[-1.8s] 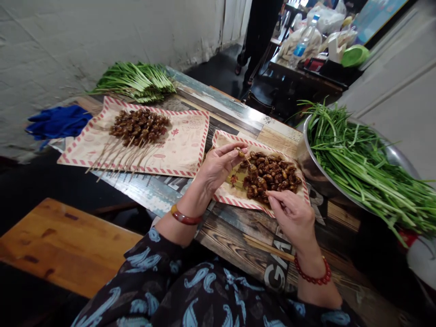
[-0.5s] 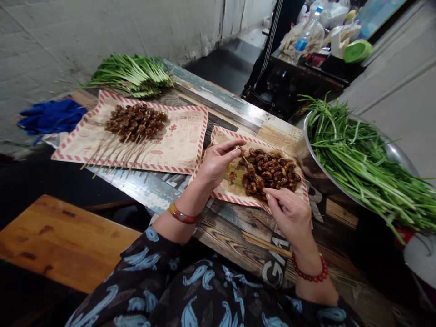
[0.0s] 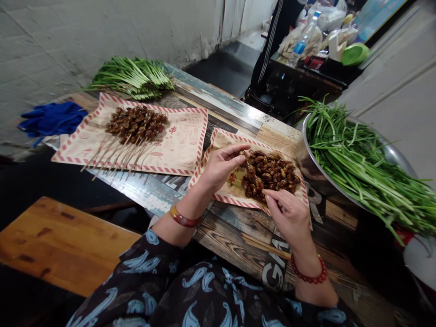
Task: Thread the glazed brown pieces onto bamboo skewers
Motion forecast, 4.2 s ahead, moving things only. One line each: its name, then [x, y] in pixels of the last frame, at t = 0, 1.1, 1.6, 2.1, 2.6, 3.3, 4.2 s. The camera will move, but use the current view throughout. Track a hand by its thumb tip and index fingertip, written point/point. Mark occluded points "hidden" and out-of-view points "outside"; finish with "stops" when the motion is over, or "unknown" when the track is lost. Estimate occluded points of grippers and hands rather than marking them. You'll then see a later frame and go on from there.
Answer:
left hand: [248, 158]/[250, 146] [247, 155]/[247, 153] [251, 157]/[251, 155] [261, 168]/[255, 170] [265, 175]/[266, 173] [264, 173]/[261, 174] [251, 158]/[250, 157]

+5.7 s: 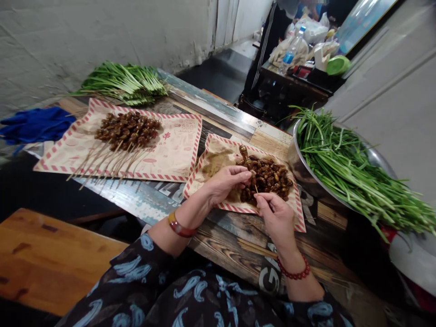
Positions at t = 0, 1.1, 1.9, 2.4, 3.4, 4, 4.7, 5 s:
bamboo skewer with glazed pieces: [251, 175] [250, 176] [245, 177] [244, 178] [158, 142] [123, 149] [126, 141] [126, 141]
left hand: [253, 174]/[250, 177] [245, 162]/[250, 163] [230, 151]/[234, 153] [227, 149]/[231, 150] unknown
right hand: [259, 198]/[254, 199] [259, 199]/[254, 200] [257, 201]/[253, 201] [256, 202]/[251, 204] [135, 162]/[149, 164] [89, 174]/[102, 177] [276, 217]/[272, 216] [272, 236]/[265, 233]

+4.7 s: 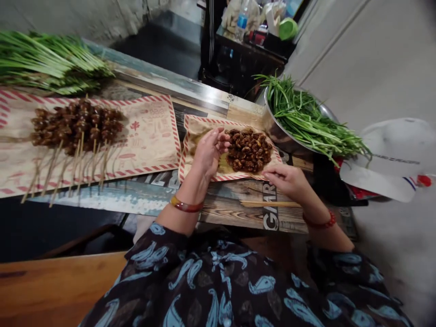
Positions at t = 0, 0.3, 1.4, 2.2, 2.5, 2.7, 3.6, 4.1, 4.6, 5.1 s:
bamboo skewer: hidden [267, 192] [285, 163] [272, 154] [271, 155] [267, 157] [258, 164] stops
glazed brown piece: hidden hidden hidden hidden hidden [240, 142] [239, 145] [241, 145] [244, 147] [247, 150]
left hand: [218, 129]/[222, 129] [224, 130]/[228, 130] [237, 146]/[238, 144] [237, 168]/[237, 168] [239, 164]/[240, 165] [241, 146]/[242, 141] [241, 143]/[234, 142] [243, 143]/[236, 143] [246, 145]/[239, 143] [250, 149]/[242, 146]
right hand: [266, 173]/[262, 174] [265, 190]/[259, 190] [275, 162]/[271, 162] [266, 156]/[260, 153] [266, 155]/[260, 153] [263, 157]/[258, 153] [255, 164]/[247, 157] [255, 164]/[247, 156] [255, 163]/[248, 157] [253, 162]/[247, 161]

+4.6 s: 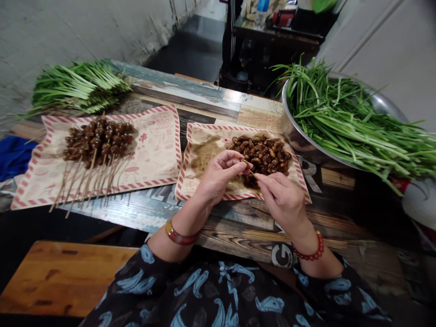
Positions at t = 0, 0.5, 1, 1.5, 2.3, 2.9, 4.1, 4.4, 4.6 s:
bamboo skewer: [266, 186] [264, 185] [261, 184] [259, 181] [256, 181] [257, 180] [263, 175] [272, 171] [271, 172]
glazed brown piece: [248, 165] [251, 168] [251, 168] [250, 167] [249, 168] [242, 159] [257, 166] [268, 162] [267, 162]
left hand: [248, 164]/[242, 159] [254, 168]/[247, 163] [250, 166]/[251, 162] [249, 165]/[249, 162] [249, 166]/[250, 163] [239, 156]/[244, 153] [241, 155]/[244, 150] [232, 153]/[235, 149] [235, 166]/[241, 162]
right hand: [262, 184]/[254, 176] [260, 182]/[254, 179] [261, 184]/[253, 179] [260, 181]/[254, 181] [255, 178]/[252, 181] [259, 183]/[254, 186] [267, 178]/[262, 180] [276, 175]/[271, 175] [276, 176]/[270, 176]

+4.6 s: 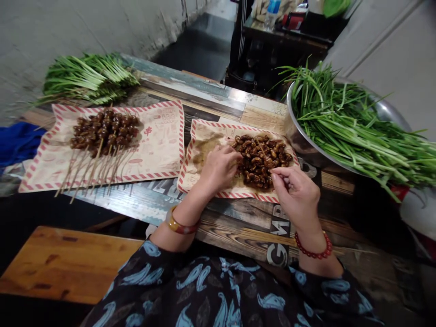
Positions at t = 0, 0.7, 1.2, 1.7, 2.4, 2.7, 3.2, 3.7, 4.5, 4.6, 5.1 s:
bamboo skewer: [271, 172] [266, 173] [258, 175] [255, 177] [252, 180] [252, 179] [253, 178] [253, 176] [252, 177] stops
glazed brown piece: [268, 162] [263, 166] [254, 170] [251, 173] [248, 176] [249, 175] [250, 175] [250, 173] [249, 174] [249, 173] hidden
glazed brown piece: hidden [239, 152] [234, 149] [230, 148] [227, 148] [229, 148] [230, 149] [237, 154] [238, 157] stops
left hand: [236, 164]/[242, 160] [236, 152]/[237, 152] [233, 151]/[233, 142] [229, 147]/[231, 140] [225, 145]/[227, 140] [227, 146]/[228, 141] [229, 147]/[230, 140] [237, 152]/[237, 147] stops
right hand: [275, 175]/[270, 175] [273, 177]/[265, 178] [264, 182]/[257, 181] [262, 183]/[255, 184] [259, 187]/[252, 185] [259, 186]/[252, 185] [260, 185]/[254, 184] [260, 184]/[254, 184] [259, 184]/[253, 186] stops

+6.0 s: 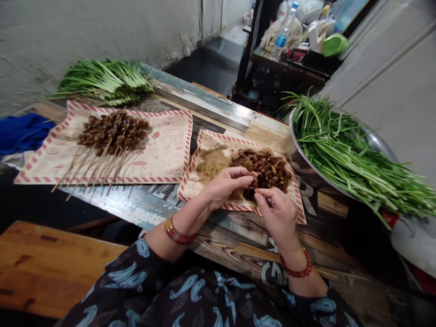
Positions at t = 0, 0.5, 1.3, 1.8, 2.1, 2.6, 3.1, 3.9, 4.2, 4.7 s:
bamboo skewer: [256, 191] [253, 190] [250, 190] [251, 192] [254, 193] [274, 184] [272, 187] [257, 191] [251, 194] [251, 194]
glazed brown piece: hidden hidden hidden hidden hidden hidden hidden [234, 160] [226, 156] [226, 156]
left hand: [256, 180]/[256, 179] [252, 175]/[252, 175] [233, 154]/[239, 152] [240, 160]/[240, 160] [247, 166]/[248, 164] [253, 189]/[258, 185] [255, 195]/[258, 192] [235, 158]/[235, 152] [227, 152]/[229, 150] [227, 152]/[228, 151]
right hand: [259, 194]/[254, 196] [256, 196]/[252, 198] [255, 197]/[251, 202] [257, 198]/[253, 204] [260, 196]/[256, 201] [278, 189]/[274, 192] [276, 189]/[271, 193] [264, 196]/[260, 200] [259, 202]/[254, 205] [257, 202]/[253, 205]

